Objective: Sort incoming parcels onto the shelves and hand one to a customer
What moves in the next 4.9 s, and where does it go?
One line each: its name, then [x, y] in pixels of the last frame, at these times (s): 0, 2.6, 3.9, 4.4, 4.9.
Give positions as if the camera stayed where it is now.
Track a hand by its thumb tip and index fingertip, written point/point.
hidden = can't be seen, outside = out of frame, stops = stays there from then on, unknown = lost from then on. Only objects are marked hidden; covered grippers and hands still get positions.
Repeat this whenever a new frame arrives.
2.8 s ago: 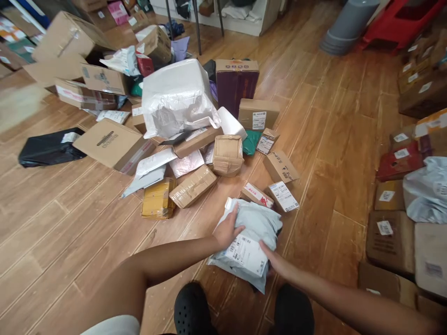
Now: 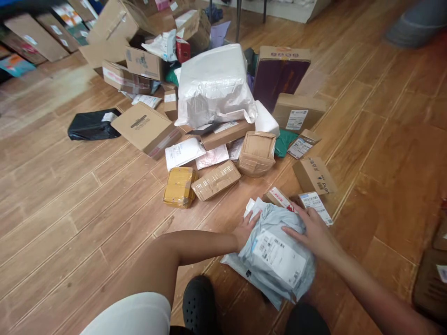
crumpled grey mailer with label: [279, 253] [301, 287] [274, 262] [271, 255] [269, 267]
large grey mailer: [248, 272] [248, 272] [240, 258] [239, 260] [239, 268]
flat white mailer: [184, 152] [184, 152] [276, 214] [275, 214] [270, 219]
left hand: [263, 247]/[267, 222] outside [266, 240]/[262, 231] [259, 238]/[257, 242] [254, 245]/[254, 251]
right hand: [286, 226]/[290, 205] [319, 275]/[309, 240] [299, 252]/[297, 237] [298, 252]/[285, 245] [300, 260]/[282, 243]

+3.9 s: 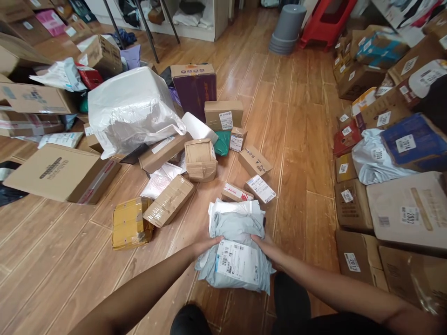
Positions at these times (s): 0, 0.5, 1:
large grey mailer: [206, 267] [209, 268] [210, 276]
left hand: [223, 237]/[223, 229] [220, 238]/[224, 242] [218, 246]/[224, 252]
right hand: [253, 233]/[253, 220] [254, 234]/[248, 232] [256, 240]/[245, 232]

